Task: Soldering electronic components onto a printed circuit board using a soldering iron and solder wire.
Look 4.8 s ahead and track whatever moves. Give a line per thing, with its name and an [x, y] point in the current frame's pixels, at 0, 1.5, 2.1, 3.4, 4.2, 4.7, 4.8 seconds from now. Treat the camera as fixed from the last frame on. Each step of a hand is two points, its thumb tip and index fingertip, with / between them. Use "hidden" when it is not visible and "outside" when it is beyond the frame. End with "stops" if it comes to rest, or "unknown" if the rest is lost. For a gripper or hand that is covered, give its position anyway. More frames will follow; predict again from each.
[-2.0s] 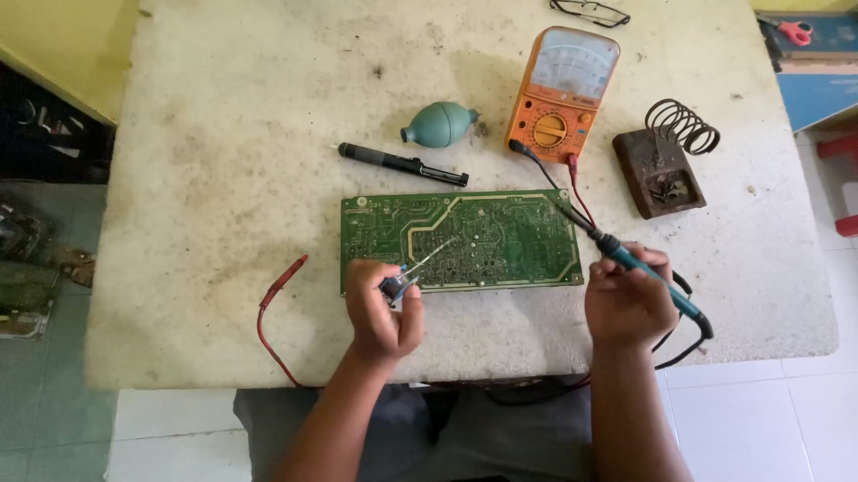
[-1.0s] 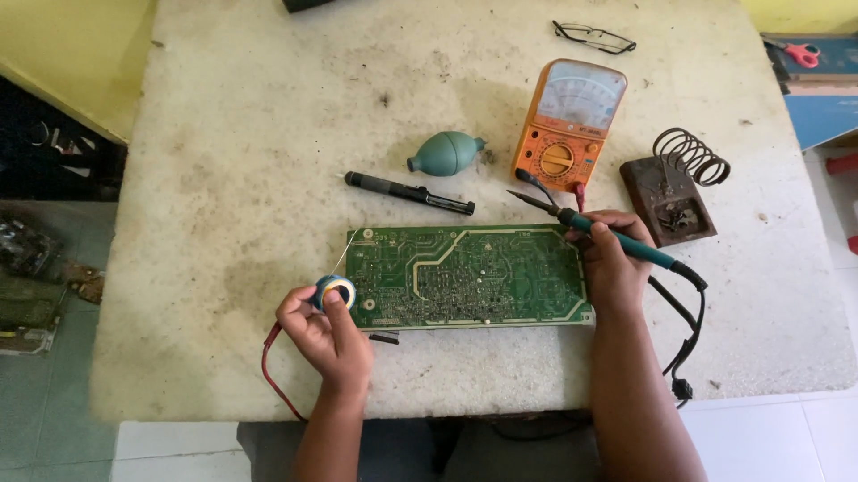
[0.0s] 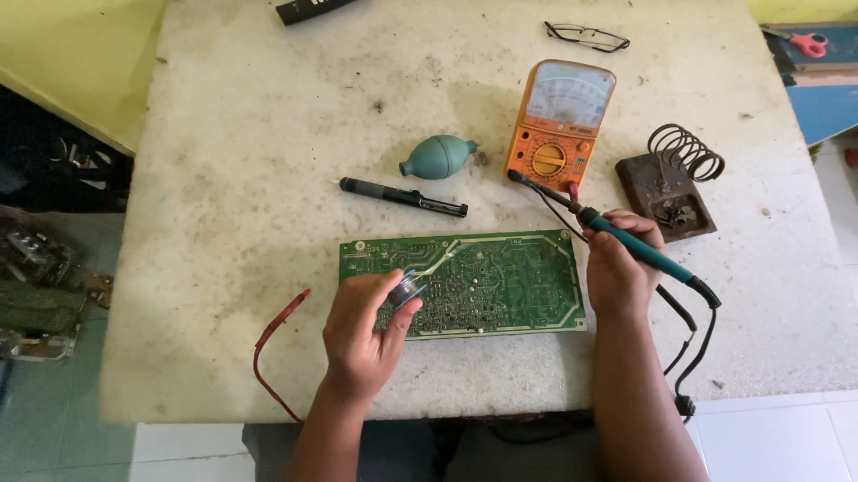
teal soldering iron: [617, 234] [599, 272] stops
blue and yellow solder wire spool: [406, 289] [427, 281] stops
left hand: [414, 302]/[398, 278] [432, 281]/[432, 258] [436, 281]/[437, 260] stops
right hand: [596, 238]/[617, 230] [585, 281]/[594, 271] [577, 280]/[584, 270] stops

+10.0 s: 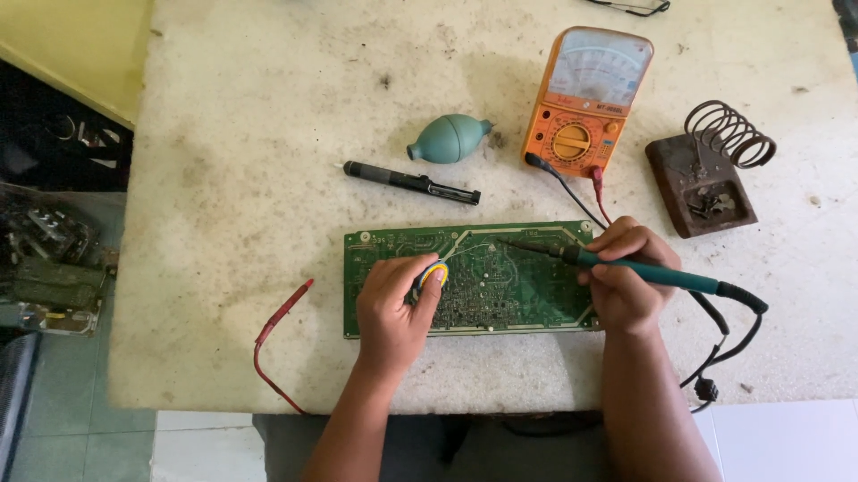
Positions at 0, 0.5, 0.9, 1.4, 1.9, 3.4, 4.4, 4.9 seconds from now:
teal soldering iron: [617, 265] [614, 264] [613, 266] [611, 266] [610, 267] [611, 266] [641, 276] [640, 276]
blue and yellow solder wire spool: [432, 276] [434, 274] [434, 274] [434, 275] [433, 275] [433, 275] [448, 304] [449, 304]
left hand: [440, 272]/[438, 254] [443, 271]/[441, 253] [443, 270]/[442, 254] [444, 270]/[442, 254] [443, 270]/[441, 255] [443, 270]/[442, 254] [458, 302]/[464, 289] [459, 300]/[465, 290]
right hand: [597, 272]/[607, 264] [595, 273]/[604, 262] [594, 271]/[603, 263] [590, 272]/[599, 262] [589, 273]/[598, 263] [590, 274]/[598, 264] [631, 291]/[639, 278] [632, 291]/[642, 278]

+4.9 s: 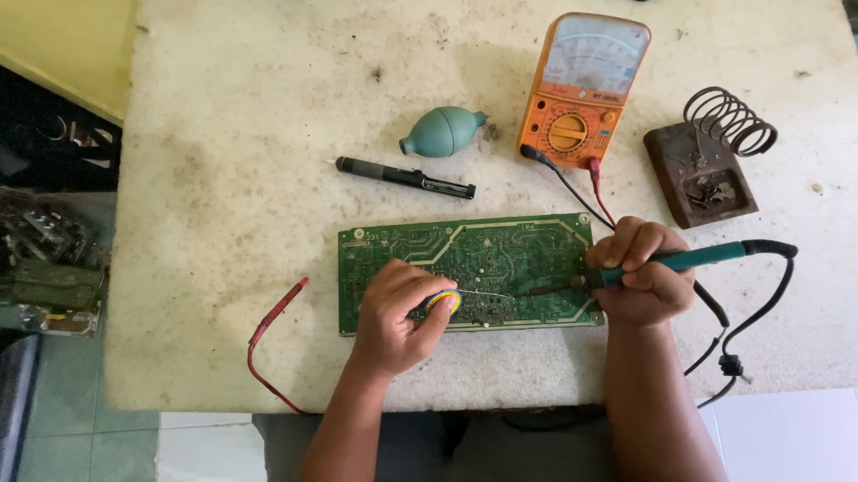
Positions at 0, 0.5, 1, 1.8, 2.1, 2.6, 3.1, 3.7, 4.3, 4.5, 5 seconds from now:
teal soldering iron: [638, 269] [637, 269] [636, 269] [635, 268] [635, 268] [636, 267] [648, 265] [639, 263] [588, 330] [608, 325] [605, 327]
blue and yellow solder wire spool: [444, 301] [446, 301] [446, 299] [446, 298] [447, 299] [446, 298] [441, 299] [426, 356] [433, 366] [428, 367] [426, 363]
left hand: [454, 298]/[460, 287] [457, 296]/[464, 287] [456, 297]/[464, 286] [456, 296]/[464, 285] [457, 297]/[463, 286] [458, 295]/[464, 284] [450, 296]/[457, 285] [435, 362]/[430, 346] [446, 366]/[440, 353] [442, 366]/[437, 356] [435, 360]/[430, 351]
right hand: [631, 284]/[641, 271] [628, 285]/[637, 272] [625, 285]/[633, 272] [626, 285]/[635, 272] [623, 284]/[634, 271] [622, 283]/[632, 272] [640, 280]/[649, 267] [641, 273]/[639, 263] [567, 325]/[570, 320] [597, 330]/[591, 311] [598, 329]/[592, 317]

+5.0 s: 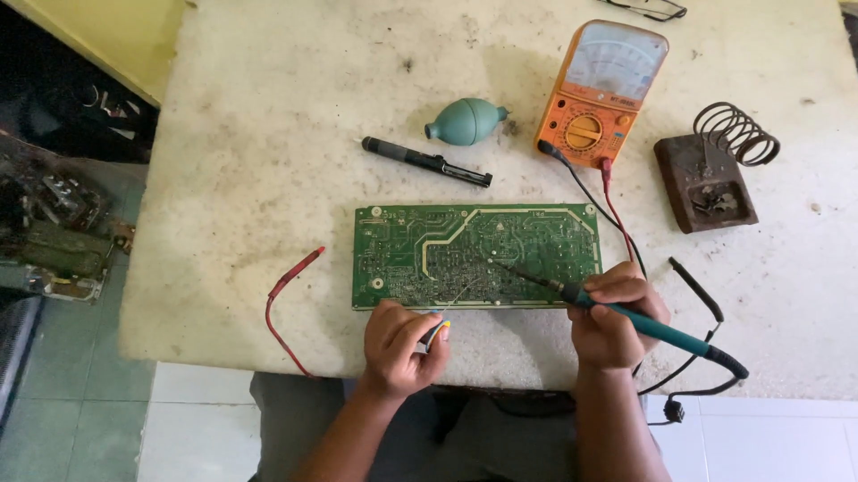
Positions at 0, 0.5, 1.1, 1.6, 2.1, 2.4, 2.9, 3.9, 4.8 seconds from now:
right hand: [601, 311]/[596, 299] [597, 318]/[592, 304] [581, 317]/[585, 309] [575, 315]/[578, 308] [574, 313]/[578, 308] [573, 312]/[576, 305] [574, 311]/[578, 307] [577, 310]/[581, 305] [587, 319]/[591, 311]

